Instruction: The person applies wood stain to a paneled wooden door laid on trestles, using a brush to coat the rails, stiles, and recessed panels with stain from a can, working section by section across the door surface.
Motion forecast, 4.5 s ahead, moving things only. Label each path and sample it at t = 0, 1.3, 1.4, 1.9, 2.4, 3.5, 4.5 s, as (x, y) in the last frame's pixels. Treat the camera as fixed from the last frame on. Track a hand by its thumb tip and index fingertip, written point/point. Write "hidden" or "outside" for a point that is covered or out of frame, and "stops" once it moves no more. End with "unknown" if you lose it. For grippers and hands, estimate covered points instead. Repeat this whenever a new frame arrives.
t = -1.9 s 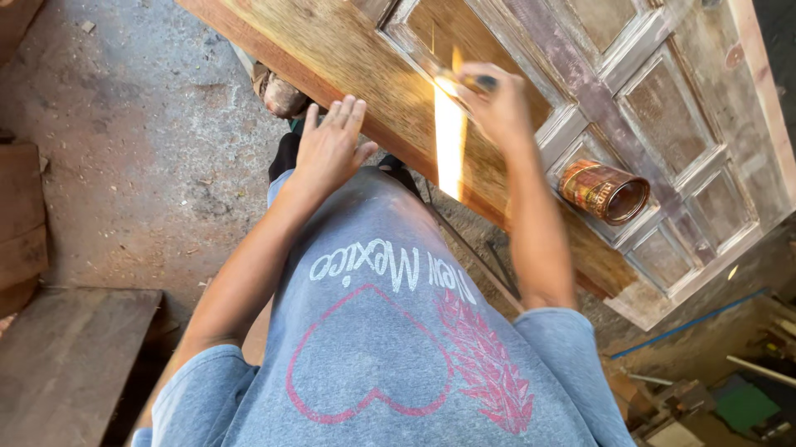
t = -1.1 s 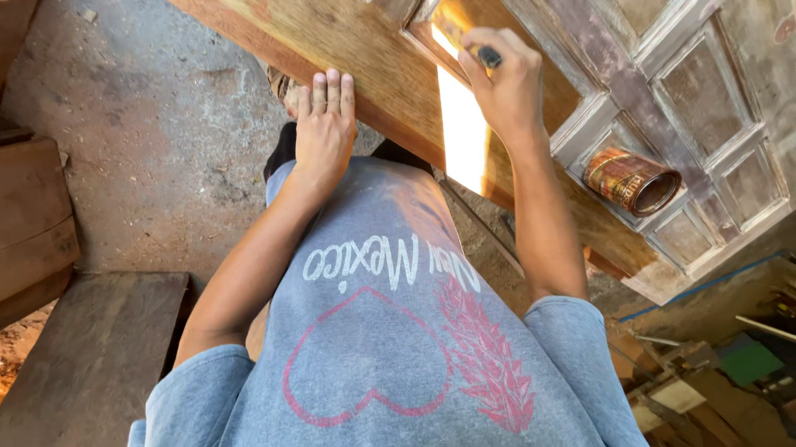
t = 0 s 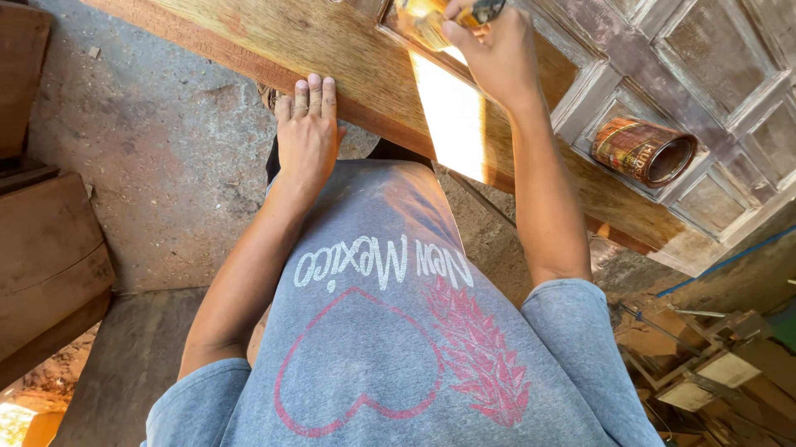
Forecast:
paintbrush with yellow and black handle: (455, 19) (530, 98) (566, 116) (575, 130) (544, 101) (560, 112) (595, 98)
left hand: (342, 128)/(325, 78) (336, 133)/(314, 84) (337, 133)/(314, 82) (335, 128)/(314, 76) (333, 127)/(316, 73) (336, 127)/(318, 75) (376, 151)/(355, 93)
right hand: (444, 28)/(450, 24) (522, 100)/(525, 94) (556, 119)/(557, 111) (562, 130)/(567, 126) (538, 106)/(540, 97) (546, 114)/(551, 118) (608, 82)/(608, 99)

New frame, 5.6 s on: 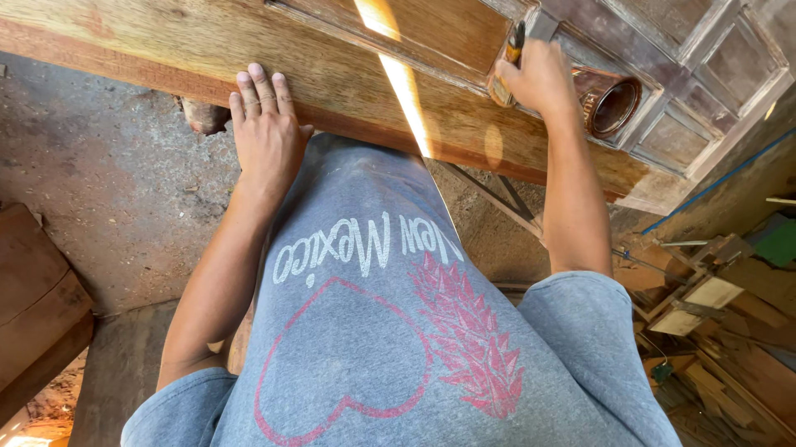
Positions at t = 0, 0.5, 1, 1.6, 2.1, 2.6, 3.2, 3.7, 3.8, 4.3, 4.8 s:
paintbrush with yellow and black handle: (510, 62) (516, 57) (513, 66) (504, 78) (516, 51) (543, 115) (573, 188) (574, 93) (565, 88) (544, 77) (553, 75)
left hand: (312, 132)/(276, 73) (313, 129)/(274, 75) (313, 126)/(273, 74) (297, 119)/(253, 70) (292, 119)/(247, 74) (293, 113)/(249, 70) (248, 101)/(210, 52) (244, 119)/(207, 49) (249, 128)/(220, 61) (229, 125)/(200, 62) (234, 84)/(209, 28)
right hand: (506, 61)/(515, 71) (498, 69)/(501, 66) (503, 67)/(504, 64) (491, 78)/(495, 74) (513, 40)/(514, 40) unknown

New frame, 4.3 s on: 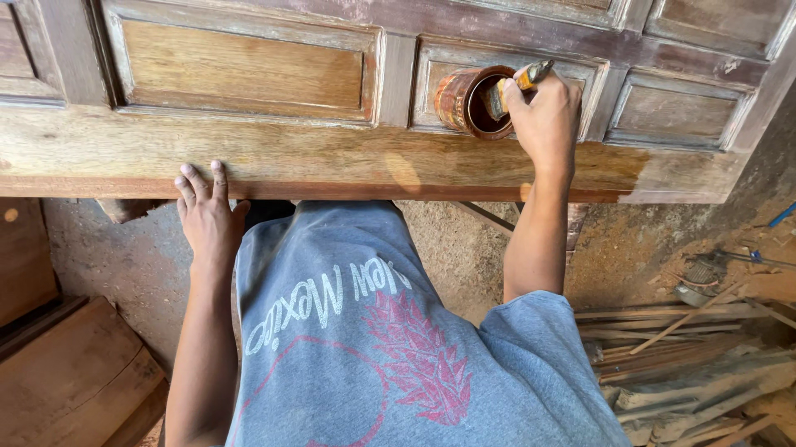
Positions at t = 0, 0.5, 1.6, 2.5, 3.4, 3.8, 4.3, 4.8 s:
paintbrush with yellow and black handle: (516, 86) (540, 80) hidden hidden outside (311, 11) outside outside
left hand: (250, 205)/(215, 160) (247, 170)/(218, 132) (272, 135)/(263, 137) (224, 161)/(186, 104) (168, 124)/(121, 92) (180, 103)/(115, 76) (213, 115)/(175, 88) (185, 100)/(149, 69)
right hand: (509, 82)/(516, 82) (548, 65)/(553, 68) (375, 80)/(378, 81) (173, 95)/(178, 93) outside outside outside outside

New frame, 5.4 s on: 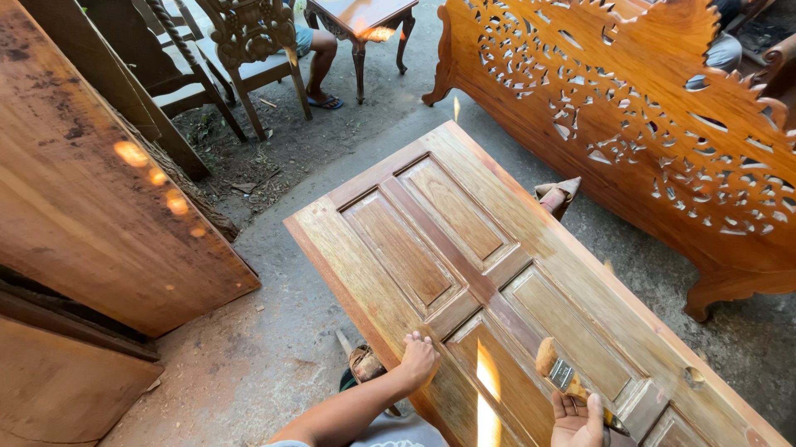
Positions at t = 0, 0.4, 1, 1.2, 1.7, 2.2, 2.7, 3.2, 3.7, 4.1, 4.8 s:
paintbrush with yellow and black handle: (576, 386) (576, 385) (568, 378) (567, 380) (569, 386) (564, 383) (563, 385) (556, 393) (555, 392) (534, 389) (508, 329)
right hand: (600, 391)/(585, 382) (600, 390)/(585, 378) (592, 382)/(579, 372) (590, 386)/(578, 379) (592, 394)/(579, 383) (588, 393)/(575, 381) (580, 398)/(573, 389) (572, 403)/(568, 394) (568, 403)/(567, 392) (540, 386)/(539, 381) (490, 321)/(493, 331)

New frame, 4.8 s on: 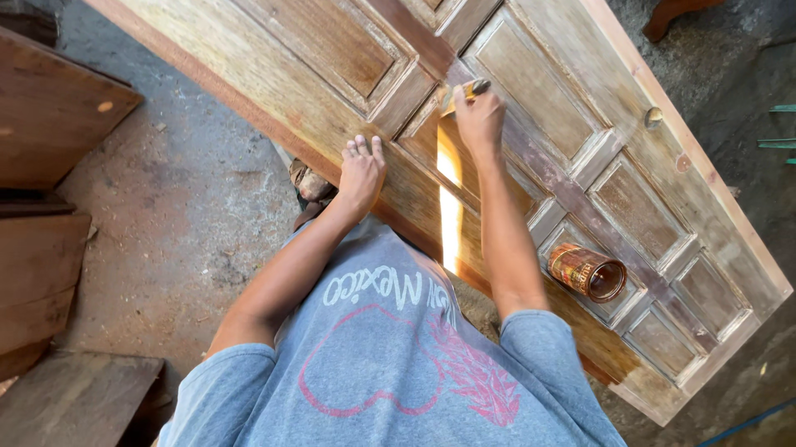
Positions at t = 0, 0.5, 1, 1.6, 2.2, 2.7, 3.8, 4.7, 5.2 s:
paintbrush with yellow and black handle: (463, 96) (420, 129) (467, 105) (456, 101) (444, 102) (417, 134) (474, 141) (447, 114) (476, 141)
left hand: (373, 157)/(374, 128) (375, 159)/(376, 130) (370, 162)/(373, 133) (369, 165)/(372, 136) (371, 163)/(373, 136) (369, 164)/(371, 138) (362, 180)/(362, 145) (359, 158)/(357, 136) (356, 150)/(350, 135)
right hand: (441, 90)/(444, 102) (421, 115)/(437, 127) (455, 96)/(456, 93) (453, 95)/(457, 91) (437, 105)/(431, 93) (422, 121)/(423, 115) (460, 141)/(457, 138) (449, 124)/(445, 99) (473, 148)/(476, 138)

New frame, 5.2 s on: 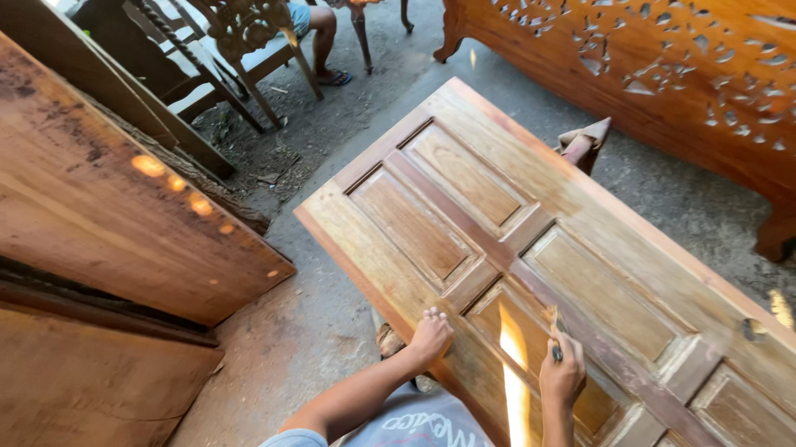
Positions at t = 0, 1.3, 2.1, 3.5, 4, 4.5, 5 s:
paintbrush with yellow and black handle: (555, 335) outside outside outside outside outside outside
left hand: (444, 329)/(441, 316) (452, 335)/(458, 319) (420, 373)/(421, 336) (473, 407)/(479, 374) (468, 399)/(471, 363) (447, 367)/(446, 327) (438, 381)/(447, 335)
right hand: (552, 342)/(554, 333) outside outside outside outside outside outside

